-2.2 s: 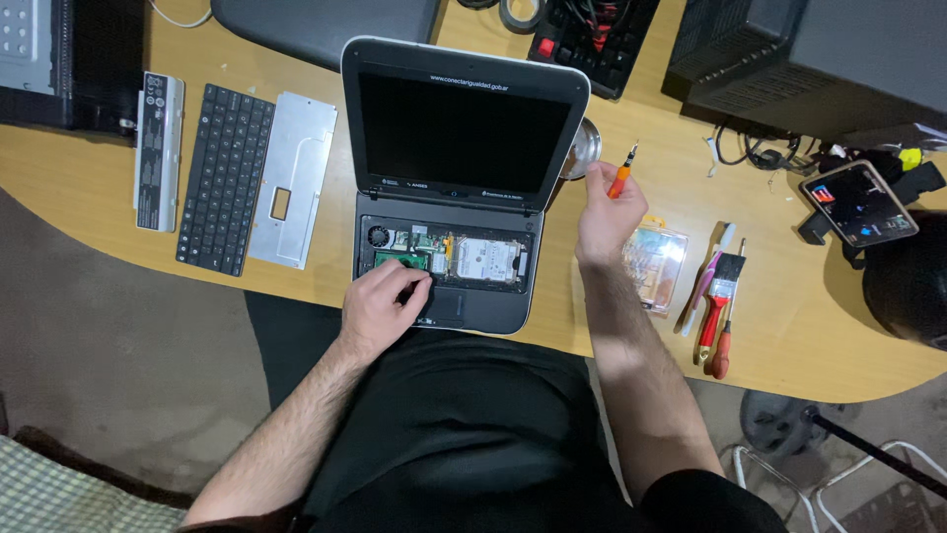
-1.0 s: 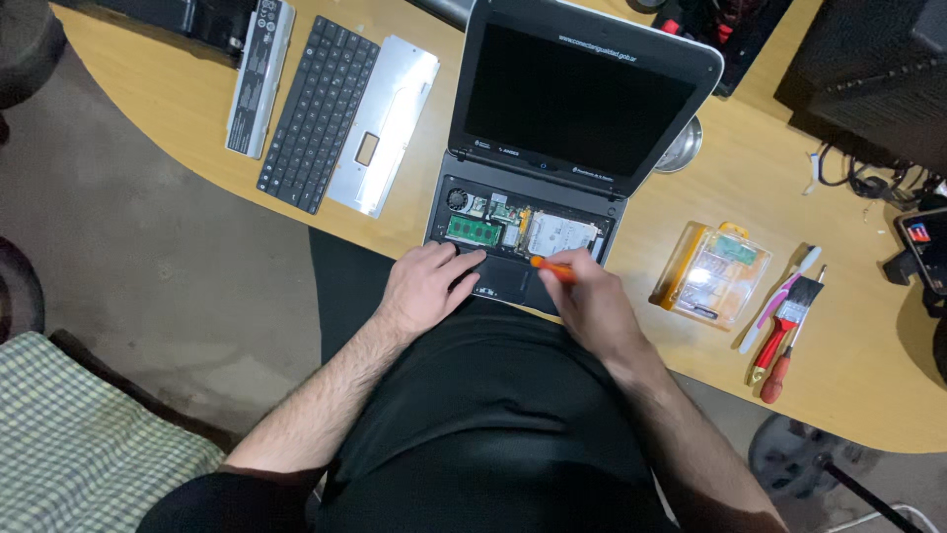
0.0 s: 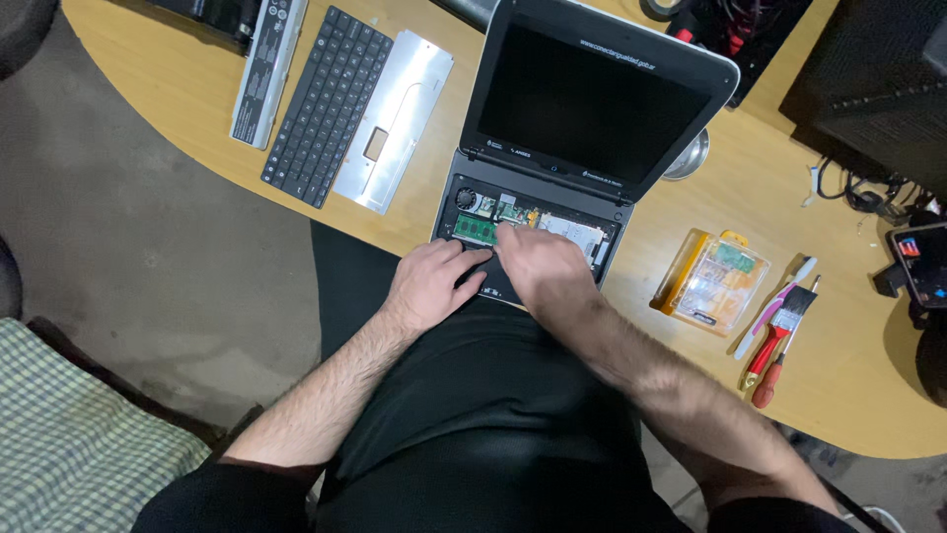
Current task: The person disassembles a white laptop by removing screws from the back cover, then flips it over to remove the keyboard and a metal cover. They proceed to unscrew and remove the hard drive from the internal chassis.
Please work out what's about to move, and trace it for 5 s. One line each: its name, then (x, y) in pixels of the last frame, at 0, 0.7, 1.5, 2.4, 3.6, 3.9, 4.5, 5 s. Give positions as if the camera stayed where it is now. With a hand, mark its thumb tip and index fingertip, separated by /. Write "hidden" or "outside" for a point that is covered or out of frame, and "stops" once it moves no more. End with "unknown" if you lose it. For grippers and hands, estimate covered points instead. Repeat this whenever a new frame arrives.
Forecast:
orange precision screwdriver: hidden hidden hidden hidden (513, 251) (527, 254) (568, 270) (569, 269)
left hand: (484, 273)/(487, 258) (484, 273)/(480, 260) (486, 274)/(486, 258) (485, 273)/(486, 258) (484, 273)/(485, 259) (484, 273)/(486, 258) (512, 270)/(513, 252) (518, 264)/(518, 258)
right hand: (500, 251)/(509, 245) (484, 249)/(487, 241) (492, 258)/(506, 231) (493, 248)/(497, 243) (503, 265)/(505, 244) (515, 258)/(516, 249) (559, 268)/(573, 258) (580, 262)/(559, 249)

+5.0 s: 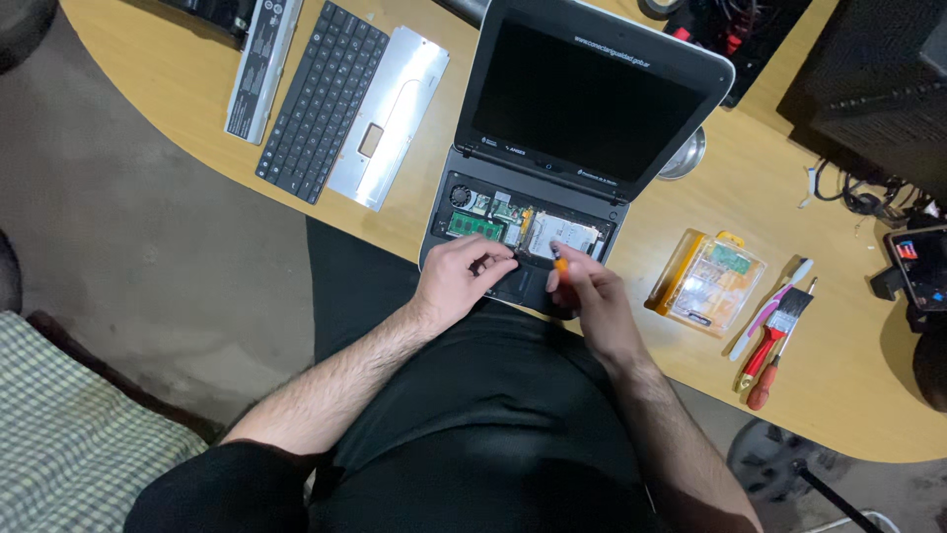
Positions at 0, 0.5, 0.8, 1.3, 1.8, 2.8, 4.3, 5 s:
orange precision screwdriver: (562, 266) (576, 277) (584, 281) (694, 223) (700, 193) (564, 268) hidden hidden
left hand: (511, 261)/(511, 256) (545, 274)/(541, 277) (558, 281)/(533, 285) (557, 305)/(527, 297) (539, 293)/(516, 299) (507, 283)/(513, 258) (506, 282)/(506, 269) (505, 281)/(506, 269)
right hand: (573, 260)/(553, 247) (545, 277)/(548, 277) (554, 288)/(558, 285) (672, 207)/(666, 221) (679, 177)/(677, 181) (553, 273)/(550, 258) (500, 250)/(509, 242) (508, 245)/(513, 238)

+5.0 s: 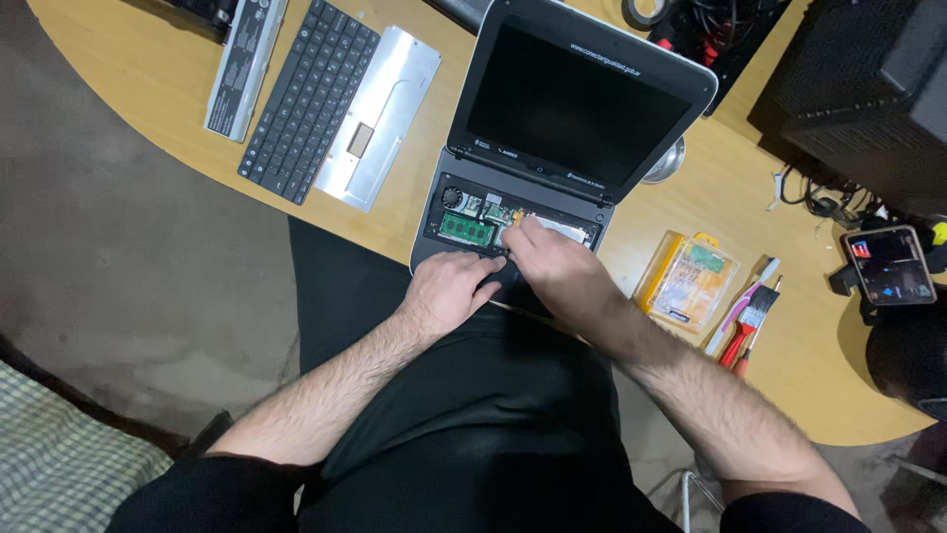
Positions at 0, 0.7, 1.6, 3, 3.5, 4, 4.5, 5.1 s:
orange precision screwdriver: hidden hidden hidden (557, 261) (551, 275) (575, 297) (663, 226) (641, 232)
left hand: (496, 283)/(496, 271) (495, 283)/(496, 269) (494, 285)/(496, 269) (502, 270)/(506, 248) (514, 268)/(505, 271) (544, 274)/(539, 295) (528, 275)/(521, 283) (527, 284)/(523, 286)
right hand: (503, 248)/(508, 241) (505, 248)/(510, 247) (500, 261)/(514, 249) (553, 258)/(556, 249) (548, 282)/(561, 286) (540, 285)/(545, 277) (642, 205)/(644, 203) (636, 239)/(644, 219)

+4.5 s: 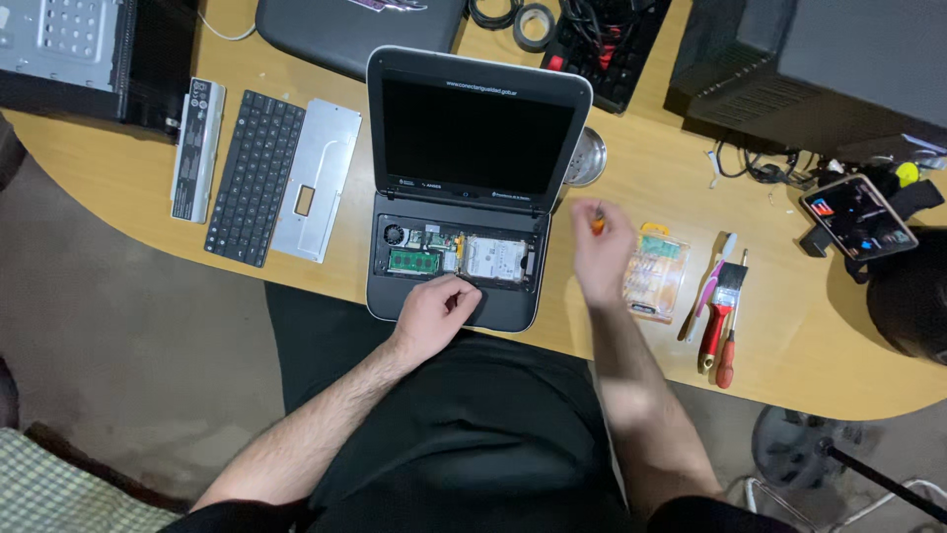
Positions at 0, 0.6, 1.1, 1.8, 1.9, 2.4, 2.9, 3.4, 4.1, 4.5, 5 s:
orange precision screwdriver: (598, 224) (576, 234) (502, 246) (485, 235) (483, 234) (472, 235) (466, 237) (463, 231) hidden hidden hidden
left hand: (476, 294)/(472, 302) (472, 302)/(470, 305) (448, 288)/(450, 273) stops
right hand: (573, 208)/(574, 205) (572, 241)/(576, 220) (493, 247)/(498, 230) (481, 233)/(480, 222) (477, 234)/(475, 221) (468, 237)/(462, 226) (461, 237)/(454, 230) (458, 231)/(456, 213) (450, 243)/(439, 225) (447, 240)/(445, 226) (459, 227)/(463, 215)

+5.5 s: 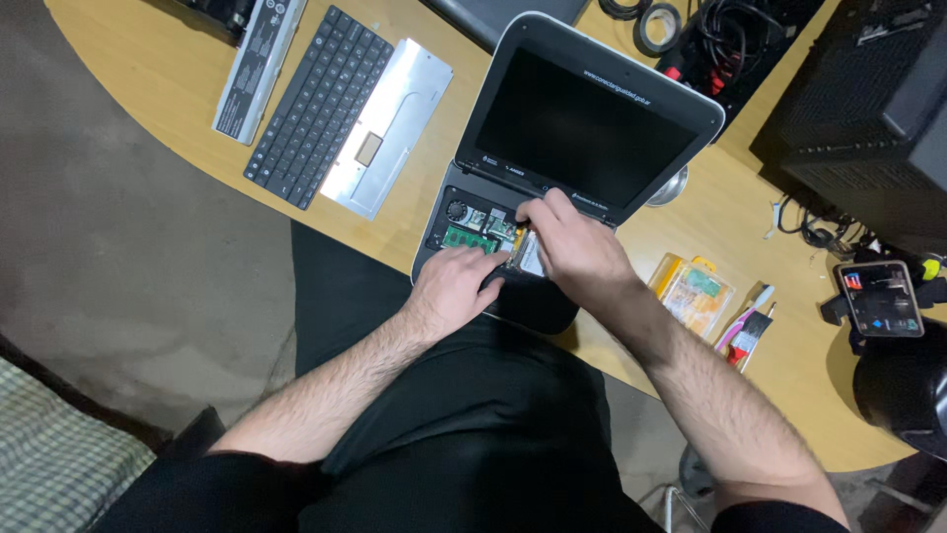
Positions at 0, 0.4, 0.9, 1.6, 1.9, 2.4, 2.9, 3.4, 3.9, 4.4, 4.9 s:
orange precision screwdriver: hidden hidden hidden (572, 255) (550, 287) (553, 296) (574, 306) (646, 277) (692, 219) (565, 318) (528, 317)
left hand: (500, 281)/(507, 258) (500, 280)/(507, 257) (501, 282)/(506, 258) (498, 281)/(505, 259) (512, 289)/(516, 265) (512, 282)/(513, 275) (545, 297)/(547, 300) (541, 304)/(540, 306) (535, 299)/(535, 303) (537, 309)/(546, 283) (508, 315)/(516, 312)
right hand: (530, 230)/(523, 220) (532, 237)/(526, 222) (535, 230)/(531, 205) (559, 260)/(571, 233) (553, 293)/(562, 283) (567, 293)/(561, 283) (544, 303)/(550, 291) (633, 263)/(630, 271) (684, 208)/(688, 210) (551, 322)/(558, 304) (614, 306)/(585, 325)

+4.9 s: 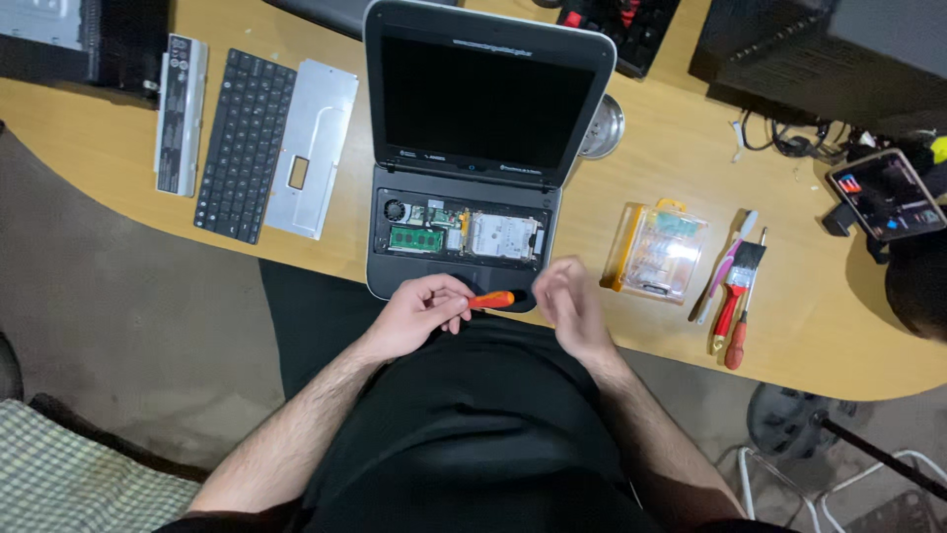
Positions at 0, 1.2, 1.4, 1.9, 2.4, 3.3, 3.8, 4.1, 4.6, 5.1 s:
orange precision screwdriver: (484, 301) (488, 303) (487, 291) (530, 263) (498, 253) (479, 261) (461, 255) (459, 254) stops
left hand: (463, 302)/(472, 297) (468, 307)/(470, 295) (462, 300)/(462, 285) (447, 266)/(449, 255) (443, 267)/(448, 251) (443, 267)/(446, 254) (445, 267)/(447, 256) (446, 269)/(448, 249) (463, 274)/(455, 213) (467, 256)/(453, 224)
right hand: (561, 270)/(540, 296) (498, 318)/(497, 285) (494, 302)/(491, 279) (527, 259)/(537, 250) (484, 254)/(498, 240) (468, 263)/(472, 251) (452, 259)/(465, 254) (450, 259)/(451, 250) (429, 271)/(435, 265) (447, 259)/(446, 242)

